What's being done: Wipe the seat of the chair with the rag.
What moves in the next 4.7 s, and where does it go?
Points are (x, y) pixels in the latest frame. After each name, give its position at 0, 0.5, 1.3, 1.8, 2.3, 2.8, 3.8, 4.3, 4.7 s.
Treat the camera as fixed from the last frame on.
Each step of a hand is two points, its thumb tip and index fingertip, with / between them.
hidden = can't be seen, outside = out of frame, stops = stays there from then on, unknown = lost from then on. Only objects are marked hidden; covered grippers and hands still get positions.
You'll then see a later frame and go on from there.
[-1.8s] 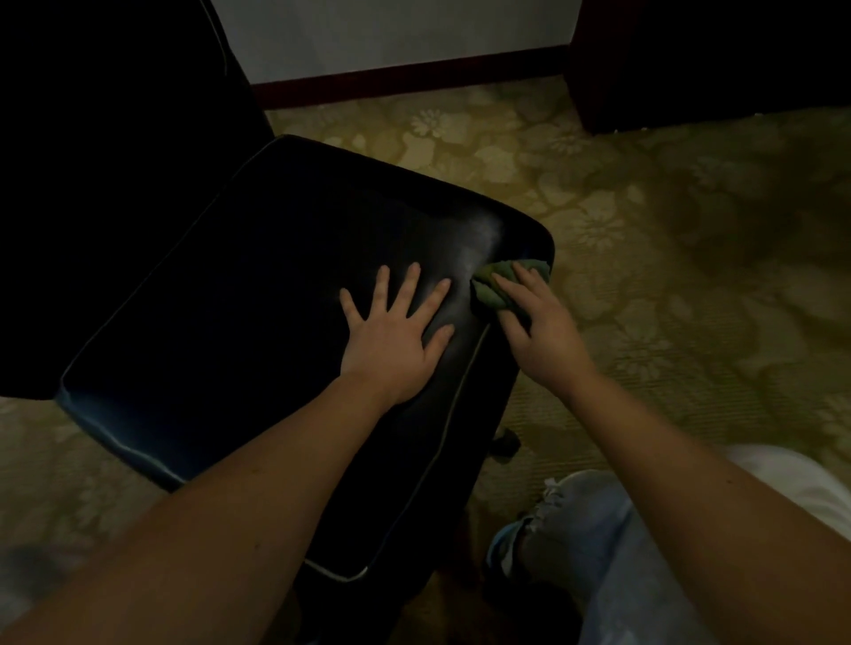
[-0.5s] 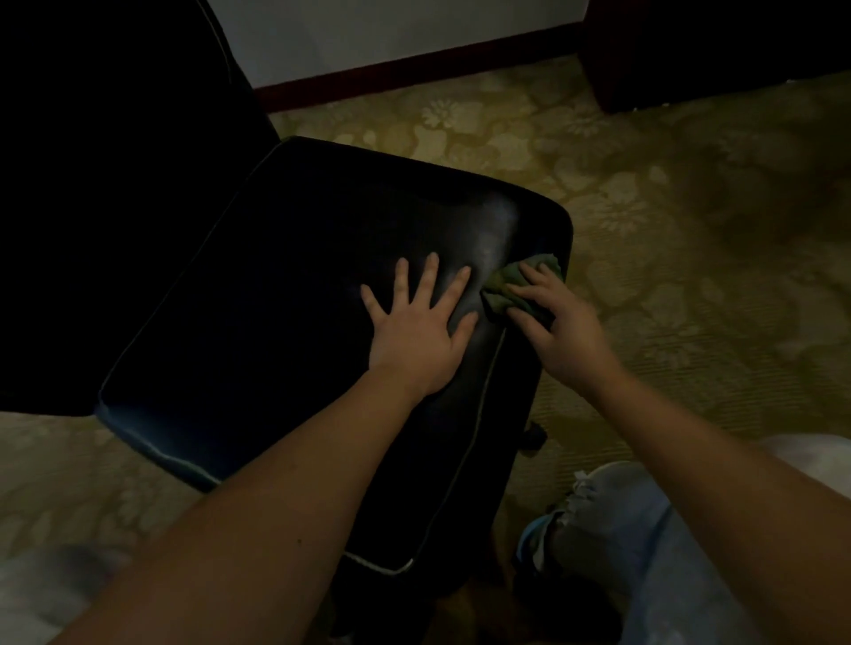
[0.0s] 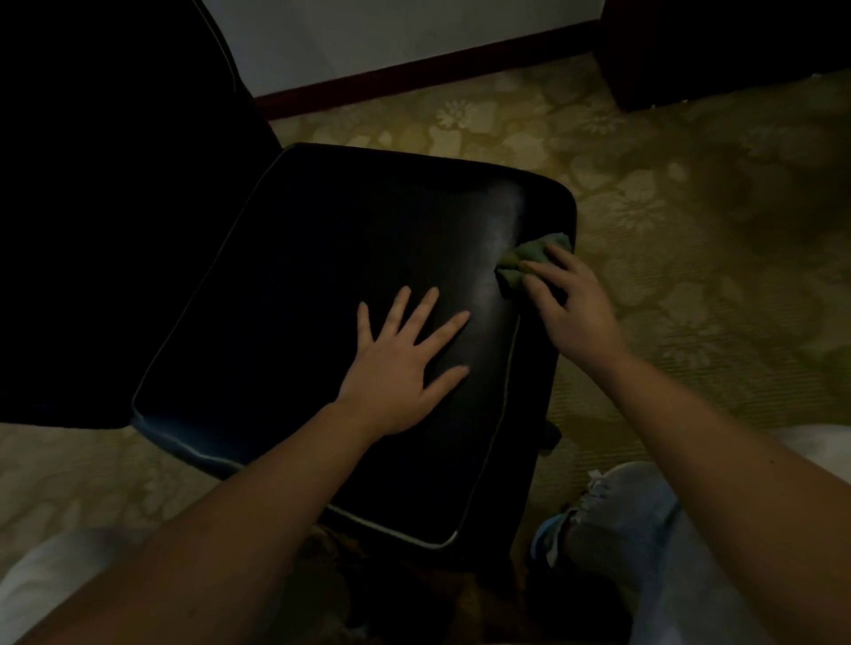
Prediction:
green rag: (531, 262) (521, 267) (517, 268) (512, 274) (512, 280) (515, 273) (514, 283) (514, 281) (519, 294)
left hand: (463, 364)/(463, 307) (471, 358)/(464, 299) (472, 356)/(466, 298) (476, 346)/(466, 289) (478, 343)/(466, 285) (480, 336)/(467, 280) (487, 322)/(467, 270) (487, 313)/(466, 262) (482, 306)/(467, 262)
right hand: (527, 282)/(523, 264) (518, 291)/(524, 254) (514, 292)/(518, 260) (512, 297)/(514, 266) (510, 305)/(510, 276) (511, 298)/(516, 268) (517, 304)/(520, 269) (520, 302)/(522, 266) (524, 317)/(526, 281)

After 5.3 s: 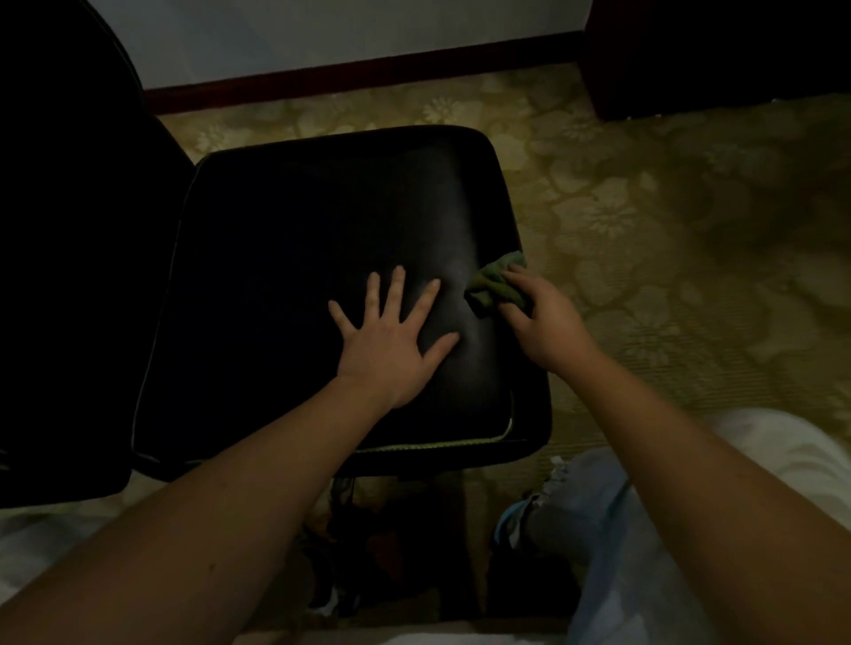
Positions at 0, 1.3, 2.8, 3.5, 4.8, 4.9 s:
green rag: (495, 285) (500, 295) (504, 330) (508, 360) (495, 344) (496, 349)
black leather swivel chair: (332, 287) (324, 286) (317, 296) (310, 302) (321, 298) (323, 297)
left hand: (454, 331)/(435, 275) (465, 325)/(444, 273) (462, 359)/(438, 302) (460, 362)/(437, 303) (435, 378)/(419, 322) (436, 378)/(418, 322)
right hand: (499, 306)/(503, 273) (510, 317)/(507, 283) (512, 358)/(510, 320) (514, 386)/(518, 347) (478, 368)/(493, 335) (475, 376)/(491, 341)

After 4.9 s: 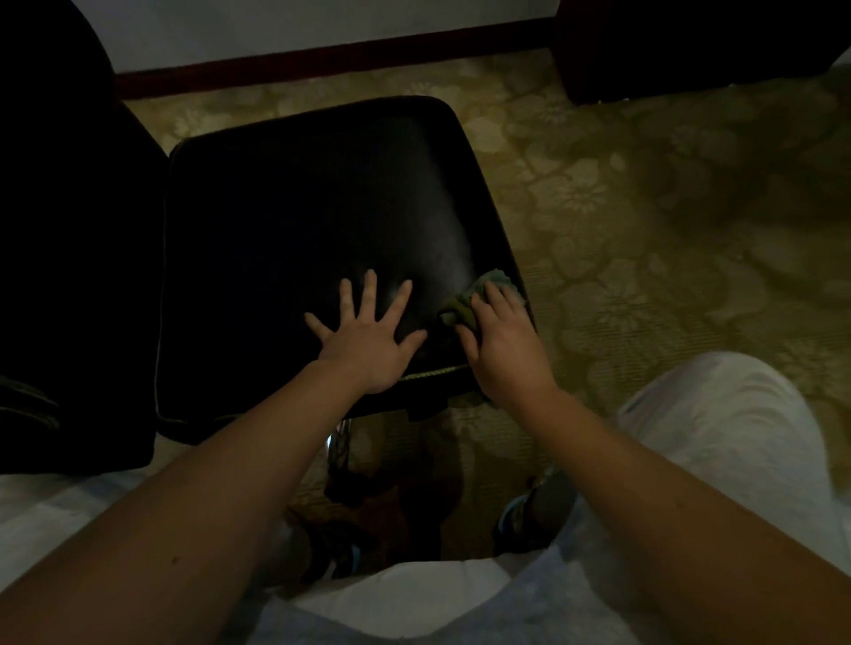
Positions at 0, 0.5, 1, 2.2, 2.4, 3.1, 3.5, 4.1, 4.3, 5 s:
green rag: (479, 301) (481, 299) (495, 306) (488, 328) (493, 323) (494, 329) (473, 332) (455, 337) (467, 330) (433, 343)
black leather swivel chair: (319, 255) (317, 256) (316, 255) (318, 259) (316, 261) (311, 259) (310, 259) (315, 261) (314, 261) (298, 264)
left hand: (425, 328)/(407, 279) (429, 325)/(409, 277) (431, 322)/(411, 275) (380, 332)/(334, 287) (380, 334)/(335, 287) (380, 332)/(337, 286) (379, 333)/(336, 287) (366, 359)/(338, 300) (363, 359)/(341, 304) (354, 349)/(340, 303)
right hand: (460, 324)/(474, 295) (478, 322)/(483, 287) (493, 326)/(504, 294) (483, 362)/(482, 331) (490, 355)/(489, 323) (492, 364)/(486, 331) (474, 365)/(464, 332) (458, 374)/(453, 356) (464, 369)/(460, 350) (428, 375)/(424, 355)

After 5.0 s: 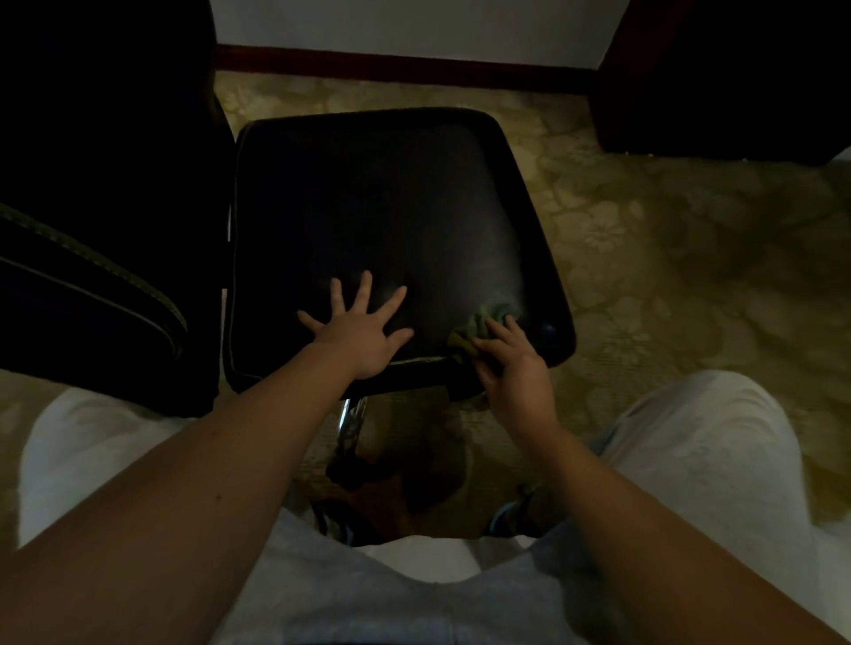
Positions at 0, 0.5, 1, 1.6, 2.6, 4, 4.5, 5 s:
green rag: (483, 334) (489, 329) (477, 331) (462, 330) (437, 332) (426, 335) (392, 337) (370, 340)
left hand: (412, 328)/(402, 286) (409, 324)/(402, 285) (409, 324)/(401, 285) (406, 321)/(392, 276) (388, 317)/(390, 276) (353, 313)/(331, 274) (351, 313)/(332, 274) (340, 310)/(330, 272)
right hand: (475, 362)/(472, 344) (480, 358)/(481, 338) (476, 362)/(473, 342) (464, 355)/(458, 330) (430, 365)/(432, 340) (429, 364)/(426, 341) (404, 375)/(395, 345) (376, 381)/(367, 352)

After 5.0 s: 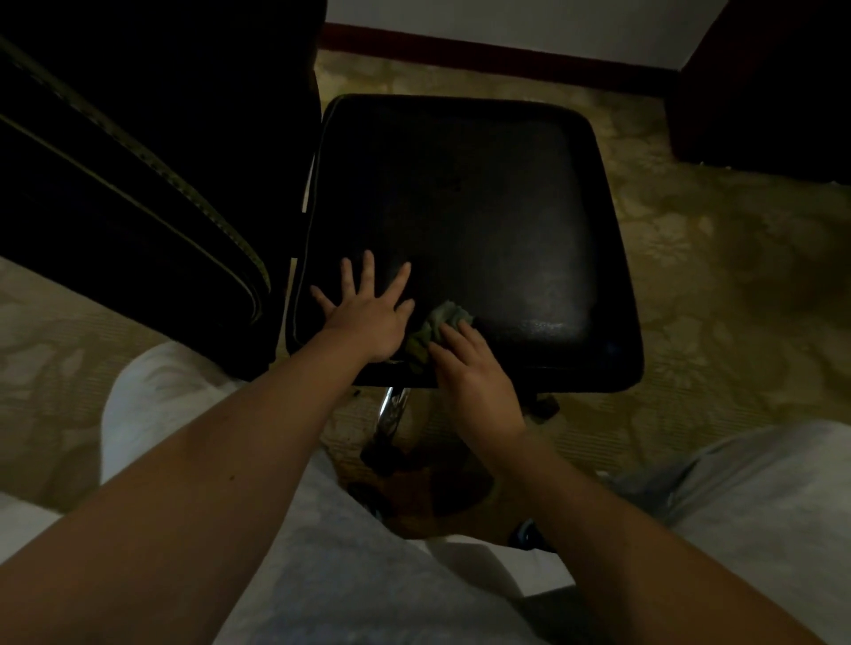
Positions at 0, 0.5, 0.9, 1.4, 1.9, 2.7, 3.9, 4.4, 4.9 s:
green rag: (439, 334) (448, 334) (444, 317) (454, 322) (445, 330) (421, 339) (386, 339) stops
black leather swivel chair: (447, 237) (448, 237) (453, 236) (456, 236) (462, 240) stops
left hand: (411, 300)/(404, 260) (408, 301)/(406, 261) (397, 287)/(399, 274) (470, 360)/(458, 319) (454, 364)/(461, 311) (426, 364)/(434, 314) (415, 361)/(400, 316) (410, 345)/(409, 341) (411, 329)/(394, 317)
right hand: (441, 377)/(435, 346) (446, 374)/(444, 348) (456, 310)/(448, 299) (501, 305)/(494, 283) (495, 312)/(494, 283) (479, 285)/(473, 273) (455, 291)/(458, 255) stops

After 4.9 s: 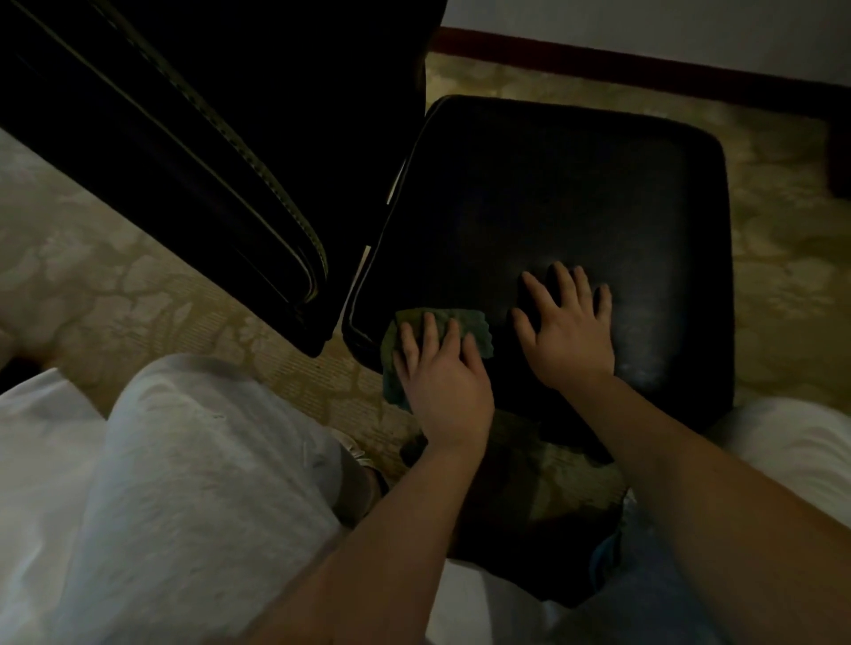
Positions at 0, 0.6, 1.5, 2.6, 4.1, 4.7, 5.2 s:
green rag: (433, 348) (415, 349) (409, 349) (383, 328) (385, 294) (388, 309) (393, 281)
left hand: (465, 339)/(452, 323) (451, 352)/(435, 333) (446, 357)/(441, 337) (408, 337)/(410, 316) (408, 298)/(410, 280) (410, 313)/(411, 294) (414, 285)/(416, 268)
right hand: (518, 309)/(531, 273) (511, 310)/(527, 275) (510, 309)/(528, 276) (513, 311)/(528, 277) (454, 299)/(465, 258) stops

